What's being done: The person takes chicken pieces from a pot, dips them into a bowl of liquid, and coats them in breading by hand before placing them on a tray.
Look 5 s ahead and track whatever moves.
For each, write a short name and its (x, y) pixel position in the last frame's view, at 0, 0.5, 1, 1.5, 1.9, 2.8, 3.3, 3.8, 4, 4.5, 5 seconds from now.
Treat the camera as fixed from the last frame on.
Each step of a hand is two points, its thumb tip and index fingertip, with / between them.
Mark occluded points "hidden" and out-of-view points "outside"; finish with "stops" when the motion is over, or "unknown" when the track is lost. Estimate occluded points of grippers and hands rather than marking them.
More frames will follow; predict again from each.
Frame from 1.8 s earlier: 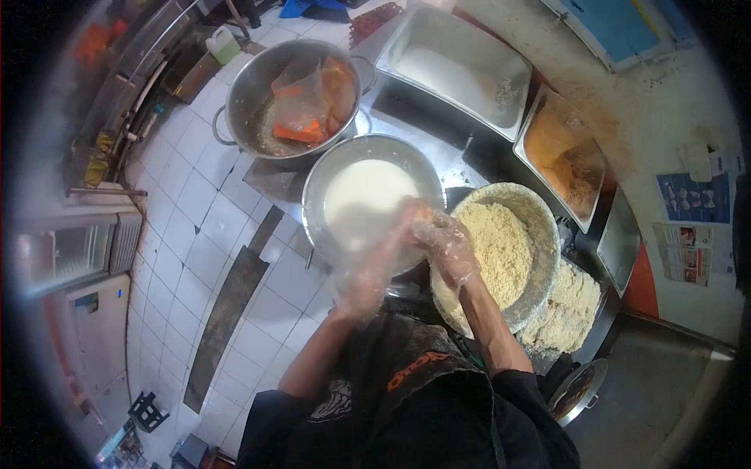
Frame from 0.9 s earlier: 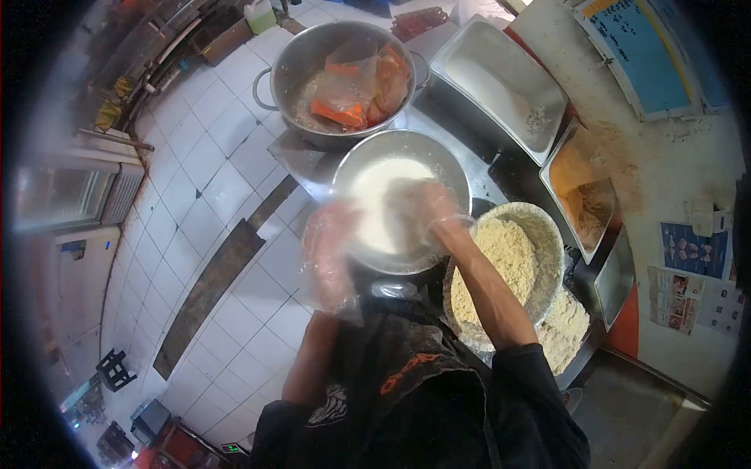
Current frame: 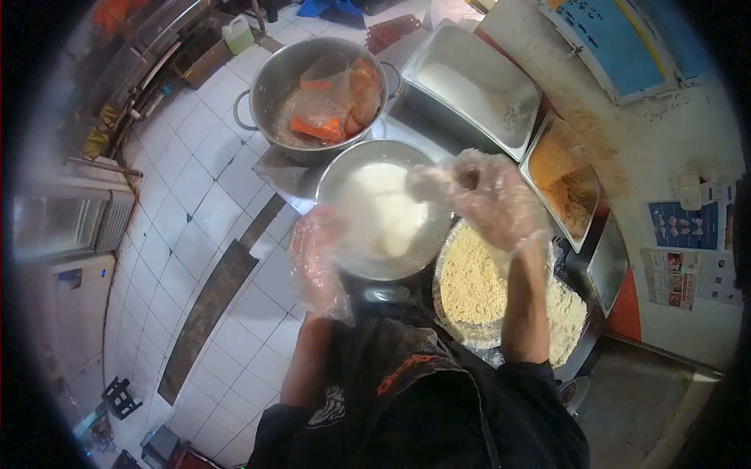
chicken fillet: (393, 199) (384, 220) (378, 225) (474, 254) (480, 267) (463, 273) (477, 266) (470, 265) stops
left hand: (316, 225)/(323, 204) (317, 214)/(332, 200) (324, 215)/(338, 201) (391, 218)/(387, 193) (479, 243)/(473, 232) (472, 292)/(448, 273) (493, 258)/(487, 226) (468, 303)/(474, 288) (475, 308)/(477, 296) (476, 304)/(478, 289) (471, 305)/(474, 288)
right hand: (421, 183)/(435, 188) (394, 205)/(400, 203) (386, 212)/(391, 221) (509, 247)/(489, 252) (473, 283)/(476, 279) (468, 287)/(463, 287) (509, 250)/(506, 254) (482, 245)/(481, 239) (471, 248)/(476, 237) (467, 258)/(468, 247) (468, 253)/(473, 240)

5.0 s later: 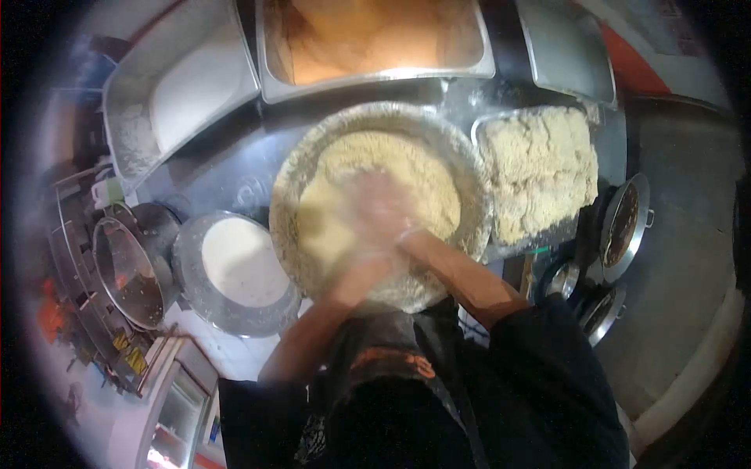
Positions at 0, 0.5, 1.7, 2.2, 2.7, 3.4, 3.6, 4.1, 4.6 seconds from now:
chicken fillet: (370, 209) (373, 216) (367, 211) (355, 210) (396, 231) (407, 236) (407, 238) (526, 229) (593, 144)
left hand: (405, 248)/(399, 219) (381, 221)/(345, 197) (377, 268)/(384, 257) (368, 246)/(372, 227) (384, 263)/(366, 229) (348, 262)/(328, 233) (346, 262)/(324, 232) (346, 261)/(326, 234) (346, 255)/(325, 230)
right hand: (351, 203)/(346, 181) (376, 175)/(380, 164) (335, 210)/(335, 181) (321, 206)/(326, 172) (400, 208)/(409, 200) (400, 236)/(416, 224) (399, 236)/(418, 220) (553, 241)/(556, 220) (613, 155)/(603, 150)

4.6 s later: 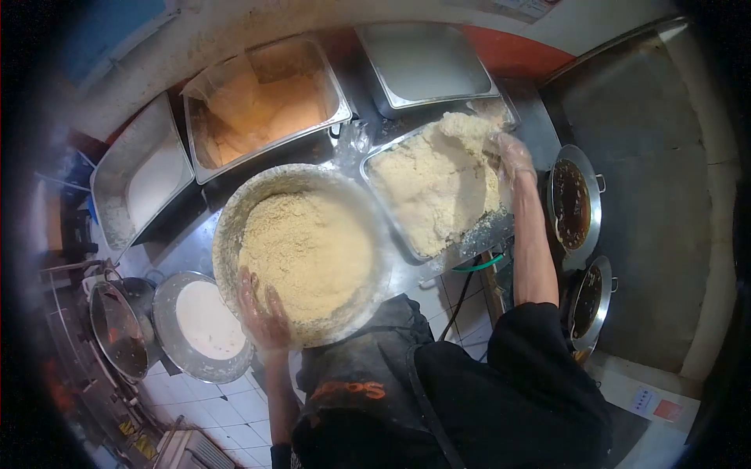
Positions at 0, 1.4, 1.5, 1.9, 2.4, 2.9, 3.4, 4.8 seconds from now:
chicken fillet: (469, 132) (453, 143) (453, 145) (447, 152) stops
chicken fillet: hidden hidden hidden hidden (116, 351) (110, 368) (113, 369) (119, 335)
clear plastic bag with orange print: (120, 324) (129, 331) (136, 326) (156, 320) (114, 346) (109, 362) (113, 368) (114, 324)
left hand: (268, 287)/(248, 269) (111, 315)/(110, 312) (129, 319)/(128, 317) (146, 316)/(147, 314) (110, 352)/(104, 341) (107, 385)/(100, 378) (93, 368)/(94, 360) (113, 335)/(113, 330)
right hand: (492, 132)/(485, 134) (400, 170)/(411, 137) (387, 176)/(402, 141) (353, 189)/(371, 148) (161, 287)/(145, 255) (113, 332)/(118, 326) (104, 344)/(113, 335) (77, 292)/(83, 283)

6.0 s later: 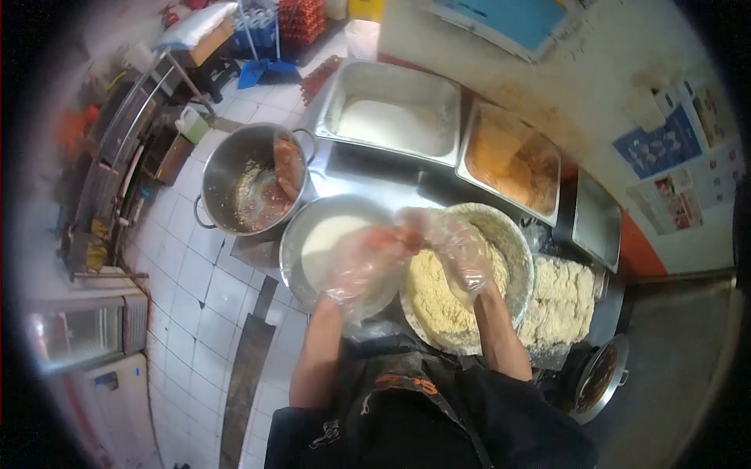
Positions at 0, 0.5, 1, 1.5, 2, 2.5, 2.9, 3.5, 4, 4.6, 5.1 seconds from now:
chicken fillet: (390, 242) (418, 272) (375, 293) (343, 273) (355, 249) (352, 262) (372, 286) (516, 273) (475, 269) (475, 269) (452, 265)
left hand: (402, 247)/(400, 236) (391, 249)/(394, 254) (325, 272)/(307, 259) (274, 279)/(294, 272) (270, 282)/(289, 276) (279, 295)/(291, 280) (370, 313)/(367, 300) (491, 320)/(480, 283) (451, 311)/(434, 288) (456, 299)/(429, 284) unknown
right hand: (423, 230)/(412, 216) (420, 279)/(411, 269) (393, 292)/(380, 285) (343, 267)/(341, 260) (360, 240)/(363, 233) (345, 245)/(354, 227) (372, 263)/(379, 261) (521, 262)/(517, 257) (483, 283)/(487, 285) (471, 293)/(460, 301) (426, 263)/(422, 249)

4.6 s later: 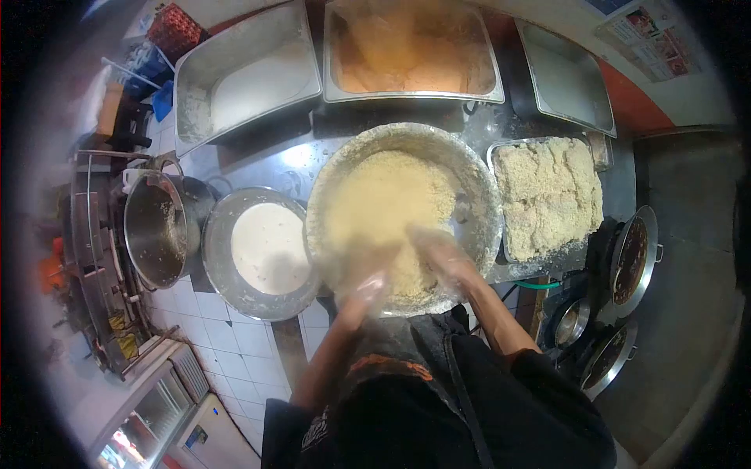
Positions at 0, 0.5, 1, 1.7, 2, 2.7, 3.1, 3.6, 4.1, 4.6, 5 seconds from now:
chicken fillet: (385, 217) (372, 211) (387, 196) (370, 215) (386, 190) (400, 205) (382, 208) (379, 200) (368, 211) (364, 216) (410, 216)
right hand: (419, 230)/(415, 240) (345, 219)/(337, 203) (369, 203)/(364, 184) (347, 219)/(342, 202) (364, 189)/(363, 170) (428, 178)/(437, 166) (357, 194)/(361, 179) (351, 190)/(353, 170) (341, 202)/(346, 186) (339, 207)/(344, 191) (399, 197)/(409, 192)

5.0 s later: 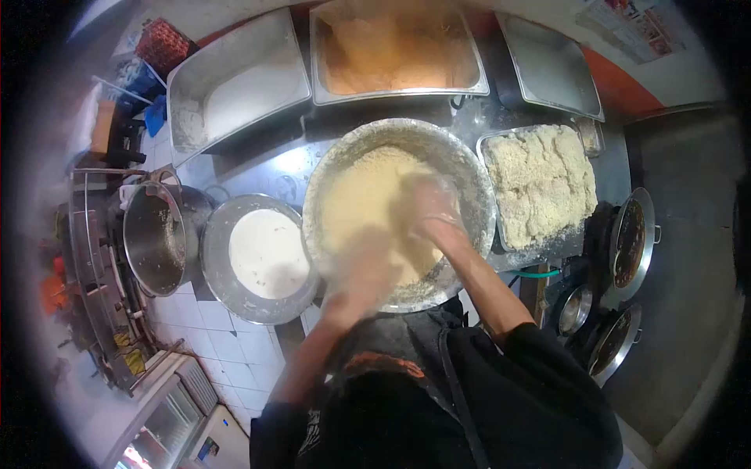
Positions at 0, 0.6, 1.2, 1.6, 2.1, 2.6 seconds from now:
chicken fillet: (405, 211) (407, 206) (406, 218) (496, 194) (562, 160) (556, 168)
left hand: (380, 253)/(380, 234) (393, 260)/(393, 242) (388, 257)/(390, 245) (386, 254)/(389, 241) (384, 254)/(385, 237) (382, 253)/(383, 238)
right hand: (393, 193)/(402, 188) (389, 201)/(401, 189) (405, 223)/(417, 211) (516, 196)/(514, 183) (566, 177)/(565, 175) (539, 166)/(545, 155)

